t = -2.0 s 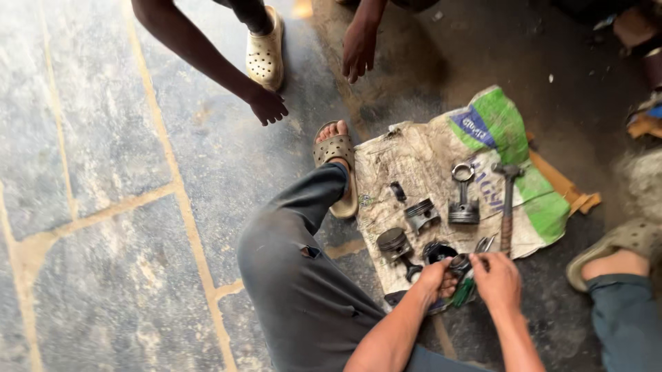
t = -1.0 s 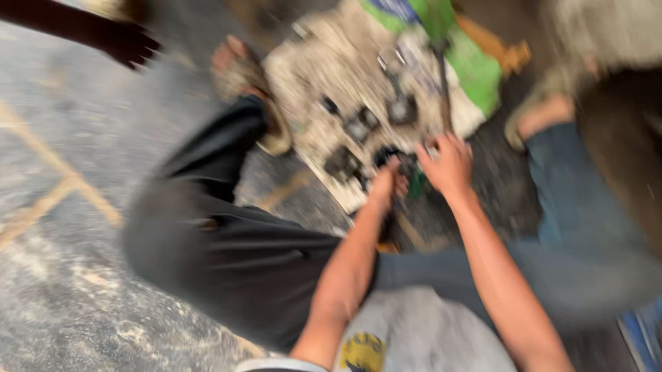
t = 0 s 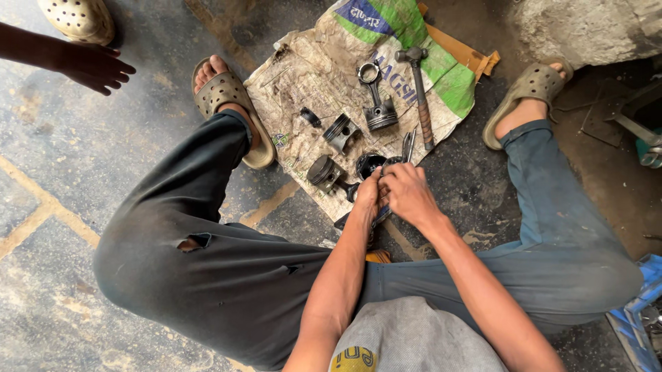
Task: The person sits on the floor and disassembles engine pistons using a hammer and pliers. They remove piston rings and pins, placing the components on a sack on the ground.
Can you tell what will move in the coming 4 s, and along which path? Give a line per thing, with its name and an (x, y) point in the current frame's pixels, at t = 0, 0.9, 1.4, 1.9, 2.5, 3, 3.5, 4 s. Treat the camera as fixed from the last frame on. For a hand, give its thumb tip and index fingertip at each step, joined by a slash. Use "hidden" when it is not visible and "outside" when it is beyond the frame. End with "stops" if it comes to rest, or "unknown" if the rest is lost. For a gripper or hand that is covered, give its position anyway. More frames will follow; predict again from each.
right hand: (389, 190)/(387, 183) (388, 181)/(393, 179) (388, 180)/(397, 180) (387, 178)/(397, 179) (387, 186)/(389, 178) (391, 188)/(391, 178) (390, 184)/(392, 177) (393, 185)/(399, 177)

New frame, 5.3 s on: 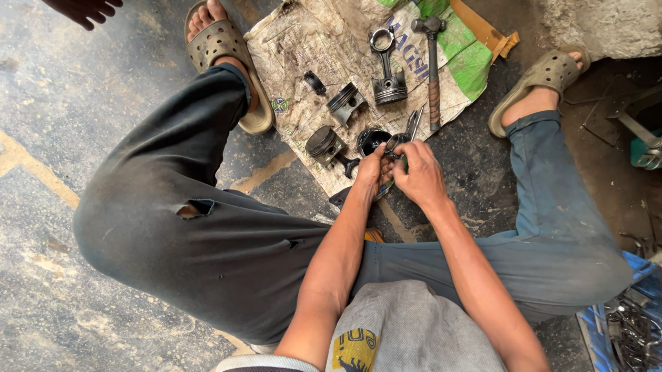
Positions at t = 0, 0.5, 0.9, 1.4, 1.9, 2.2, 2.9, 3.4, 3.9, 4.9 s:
piston with connecting rod: (391, 148) (385, 147) (386, 147) (380, 141) (375, 137) (367, 140) (368, 146) stops
left hand: (382, 143)/(391, 155) (380, 144)/(387, 155) (378, 145)/(385, 158) (378, 142)/(385, 153) (361, 130)/(369, 143) (356, 136)/(363, 148) (358, 140)/(363, 158) stops
right hand: (400, 163)/(399, 154) (395, 166)/(394, 153) (395, 165)/(392, 155) (394, 165)/(390, 151) (376, 152)/(375, 139) (376, 154)/(377, 148) (381, 134)/(390, 130) (387, 137)/(386, 129) (386, 141)/(382, 135) (387, 139)/(390, 135)

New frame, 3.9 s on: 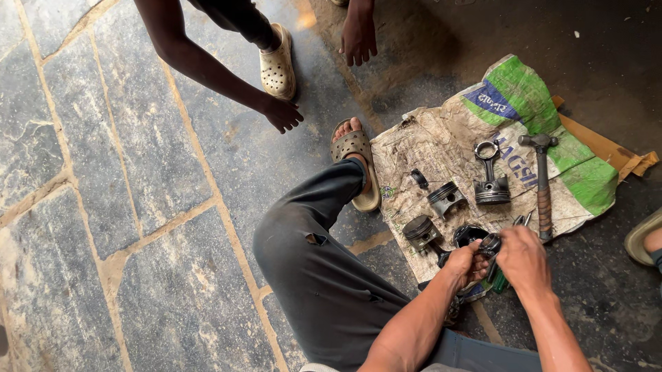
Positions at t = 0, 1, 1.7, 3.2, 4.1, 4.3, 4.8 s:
piston with connecting rod: (487, 245) (488, 245) (487, 243) (483, 241) (483, 245) (472, 247) (488, 255)
right hand: (503, 241)/(501, 236) (503, 239)/(508, 236) (504, 239)/(511, 234) (499, 238)/(500, 226) (497, 244)/(499, 232) (489, 243)/(501, 242) (497, 237)/(502, 231)

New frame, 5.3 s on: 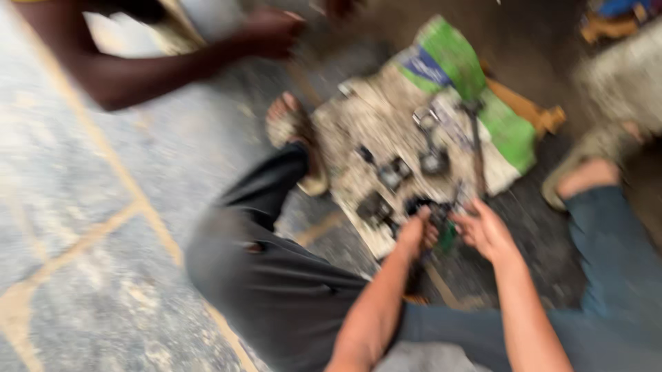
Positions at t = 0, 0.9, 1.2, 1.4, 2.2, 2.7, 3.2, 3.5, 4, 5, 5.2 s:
piston with connecting rod: (434, 212) (449, 198) (435, 215) (434, 218) (449, 202) (462, 201) (455, 204) (464, 203) (450, 189) stops
connecting rod cap: (458, 210) (474, 188) (429, 156) (420, 134) (416, 80) stops
left hand: (428, 208)/(434, 226) (445, 197)/(447, 212) (436, 220)/(440, 233) (436, 223)/(445, 230) (450, 206)/(455, 216) (483, 221)/(480, 226) (468, 217)/(465, 224) (486, 216)/(482, 222) (528, 245)/(535, 218) (421, 122)/(492, 88) (382, 127)/(460, 86)
right hand: (477, 199)/(461, 204) (484, 176)/(481, 171) (438, 145)/(437, 140) (427, 129)/(436, 119) (529, 228)/(543, 221) outside outside outside (659, 273)/outside outside outside

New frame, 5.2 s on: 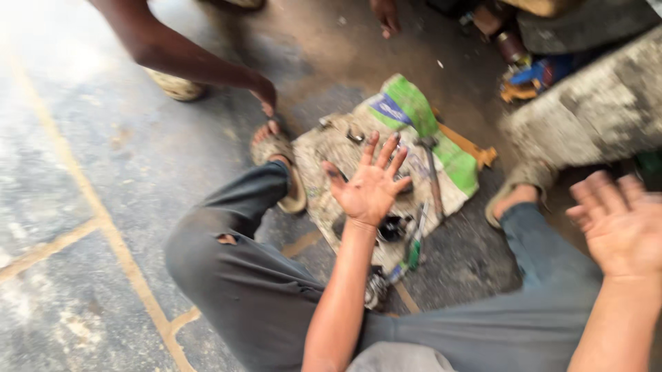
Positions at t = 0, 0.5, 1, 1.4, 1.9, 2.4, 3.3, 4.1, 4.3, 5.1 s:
dirty grey rag: (376, 289) (376, 289) (376, 289) (376, 289) (376, 289) (376, 289) (346, 277) (436, 235) (447, 223) (386, 231)
left hand: (324, 170)/(377, 141) (383, 187)/(380, 176) (376, 189)/(351, 169) (309, 179)/(325, 176) (346, 188)/(340, 188) (345, 186)/(338, 184) outside (442, 254)/(439, 217) (441, 241)/(435, 224) (389, 244)/(378, 223)
right hand: (640, 199)/(620, 186) (469, 206)/(493, 177) (498, 200)/(557, 179) (506, 192)/(530, 157) (464, 200)/(474, 184) (425, 218)/(437, 198) (352, 266)/(355, 266) (442, 228)/(433, 219) (459, 223)/(452, 207) (379, 260)/(389, 230)

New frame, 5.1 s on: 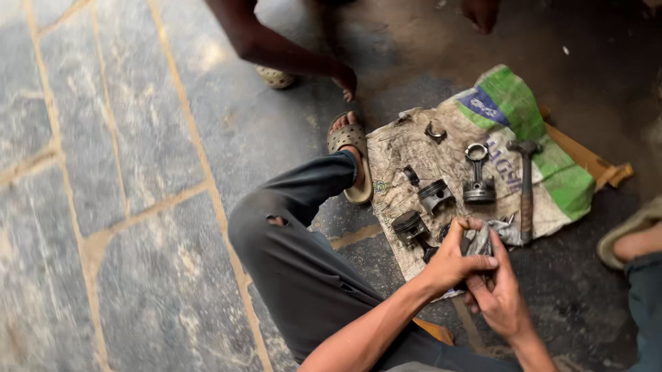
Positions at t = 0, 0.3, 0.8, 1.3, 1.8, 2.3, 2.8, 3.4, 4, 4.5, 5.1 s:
dirty grey rag: (486, 243) (508, 247) (518, 253) (493, 250) (493, 247) (491, 253) (615, 287) (552, 298) (509, 305) stops
left hand: (484, 259)/(476, 233) (503, 238)/(494, 228) (517, 250)/(518, 230) (493, 233)/(496, 230) (493, 237)/(499, 231) (467, 220)/(500, 240) (554, 350)/(575, 335) (517, 313)/(514, 301) (434, 204)/(438, 204) (464, 211)/(466, 208) (492, 230)/(495, 232)
right hand: (474, 274)/(496, 242) (498, 273)/(514, 224) (515, 275)/(536, 235) (488, 271)/(500, 238) (487, 270)/(509, 231) (478, 263)/(490, 235) (622, 257)/(587, 244) (512, 301)/(523, 294) (514, 262)/(538, 231) (546, 248)/(561, 234) (547, 279)/(571, 262)

